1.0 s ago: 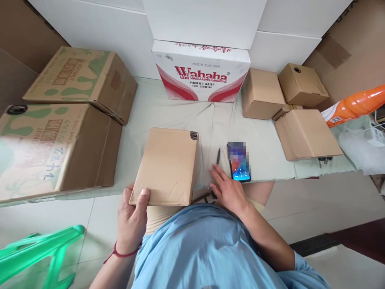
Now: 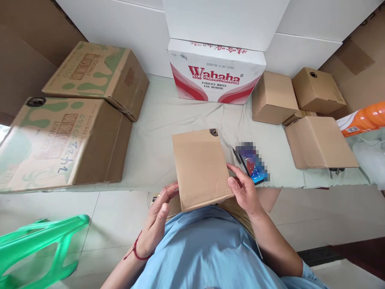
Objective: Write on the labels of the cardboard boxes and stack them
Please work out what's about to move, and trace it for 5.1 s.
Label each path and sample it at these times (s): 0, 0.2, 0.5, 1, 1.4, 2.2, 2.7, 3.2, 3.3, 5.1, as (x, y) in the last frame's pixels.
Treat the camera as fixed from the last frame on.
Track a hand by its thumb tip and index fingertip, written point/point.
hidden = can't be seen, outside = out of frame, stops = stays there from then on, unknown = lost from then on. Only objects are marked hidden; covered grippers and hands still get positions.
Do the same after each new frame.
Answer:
plain cardboard box with black corner mark: (202, 169) (208, 165) (195, 164) (210, 161) (215, 159) (203, 171) (178, 177) (183, 179) (184, 179) (181, 161)
right hand: (227, 178)/(223, 165) (233, 173)/(227, 165) (230, 167)/(221, 164) (251, 173)/(247, 171) (249, 180)/(243, 175) (245, 181)/(238, 169) (216, 208)/(211, 184) (228, 207)/(228, 175) (230, 205)/(229, 173) (231, 198)/(231, 184)

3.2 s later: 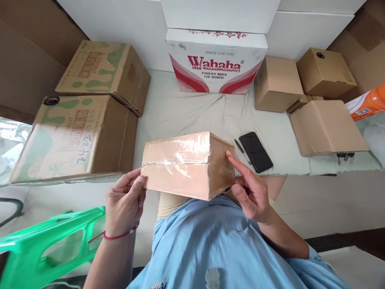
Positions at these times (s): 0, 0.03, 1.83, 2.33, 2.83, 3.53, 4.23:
plain cardboard box with black corner mark: (188, 165) (188, 166) (185, 150) (200, 162) (175, 162) (189, 168) (190, 175)
left hand: (146, 175)/(144, 170) (147, 177)/(145, 170) (165, 179)/(157, 175) unknown
right hand: (231, 188)/(229, 158) (233, 186)/(231, 157) (234, 182)/(234, 169) (226, 199)/(233, 167) (228, 202)/(214, 182) (246, 156)/(246, 153) (232, 141)/(230, 136)

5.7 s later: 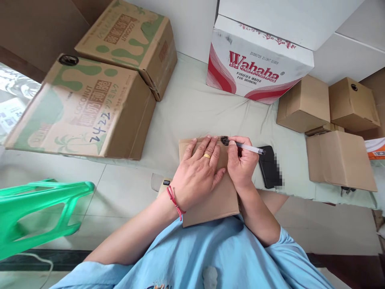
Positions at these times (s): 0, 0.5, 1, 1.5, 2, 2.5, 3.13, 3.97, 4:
plain cardboard box with black corner mark: (209, 181) (209, 181) (209, 181) (209, 181) (208, 180) (207, 175) (209, 171) (220, 162) (220, 162)
black and clear pen: (245, 147) (250, 151) (246, 149) (249, 149) (253, 152) (250, 165) (244, 158) stops
left hand: (224, 167)/(221, 144) (224, 168)/(222, 145) (224, 167)/(221, 144) (223, 168)/(221, 145) (223, 168)/(220, 145) (224, 162)/(224, 143) (214, 212)/(222, 191) (226, 196)/(237, 179) (227, 195)/(237, 179)
right hand: (233, 141)/(228, 140) (239, 145)/(234, 147) (234, 142)/(230, 141) (238, 142)/(234, 141) (241, 147)/(235, 148) (251, 165)/(244, 155) (261, 178)/(277, 170) (257, 173)/(271, 162) (256, 173)/(271, 161)

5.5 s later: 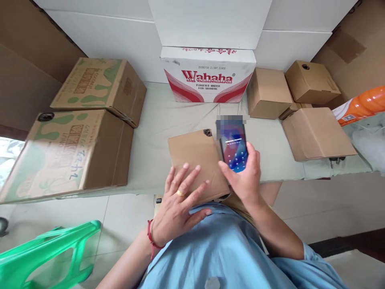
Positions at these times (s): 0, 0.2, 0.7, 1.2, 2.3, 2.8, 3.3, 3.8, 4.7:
plain cardboard box with black corner mark: (197, 167) (198, 169) (196, 169) hidden (148, 108) (148, 109) (144, 104) (145, 100) (145, 100)
black smartphone: (233, 145) (252, 150) (260, 156) (263, 158) stops
left hand: (208, 205)/(208, 182) (176, 200)/(165, 179) (174, 200)/(173, 187) unknown
right hand: (220, 161)/(245, 142) (245, 163)/(262, 149) (254, 165)/(268, 154) (261, 171)/(265, 165) (262, 178)/(260, 179) (261, 179)/(258, 180) (270, 180)/(267, 180) (269, 177)/(267, 177) (263, 102)/(292, 89)

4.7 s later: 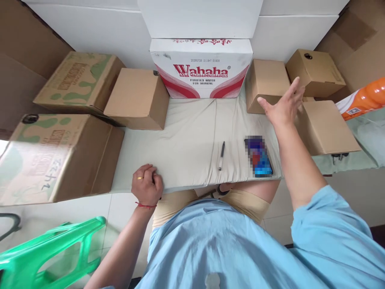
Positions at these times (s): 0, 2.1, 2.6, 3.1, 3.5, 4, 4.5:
small cardboard box with black corner mark: (266, 83) (232, 121) (184, 138) (186, 136) (193, 129) (197, 139) (190, 138)
right hand: (262, 96)/(293, 82) (240, 155)/(253, 109) (198, 161)/(200, 137) (217, 151)/(216, 144) (222, 143)/(219, 143) (223, 160)/(220, 151) (214, 190)/(201, 170)

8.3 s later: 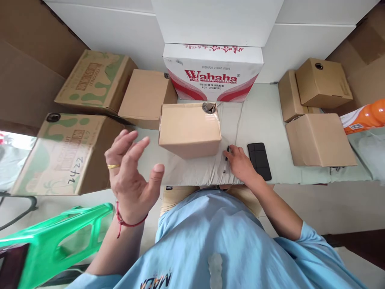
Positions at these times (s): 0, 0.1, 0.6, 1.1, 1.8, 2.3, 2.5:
small cardboard box with black corner mark: (190, 129) (190, 129) (196, 136) (198, 149) stops
black and clear pen: (227, 157) (227, 157) (241, 155) (255, 143) (239, 142) (248, 148) (249, 147)
left hand: (162, 164)/(150, 137) (178, 163)/(162, 129) (206, 158)/(200, 122) (209, 168)/(204, 142) stops
right hand: (232, 159)/(224, 152) (232, 158)/(226, 155) (245, 162)/(245, 161) (235, 142)/(234, 139) (219, 135)/(218, 135) (226, 141)/(225, 142) (229, 141)/(228, 141)

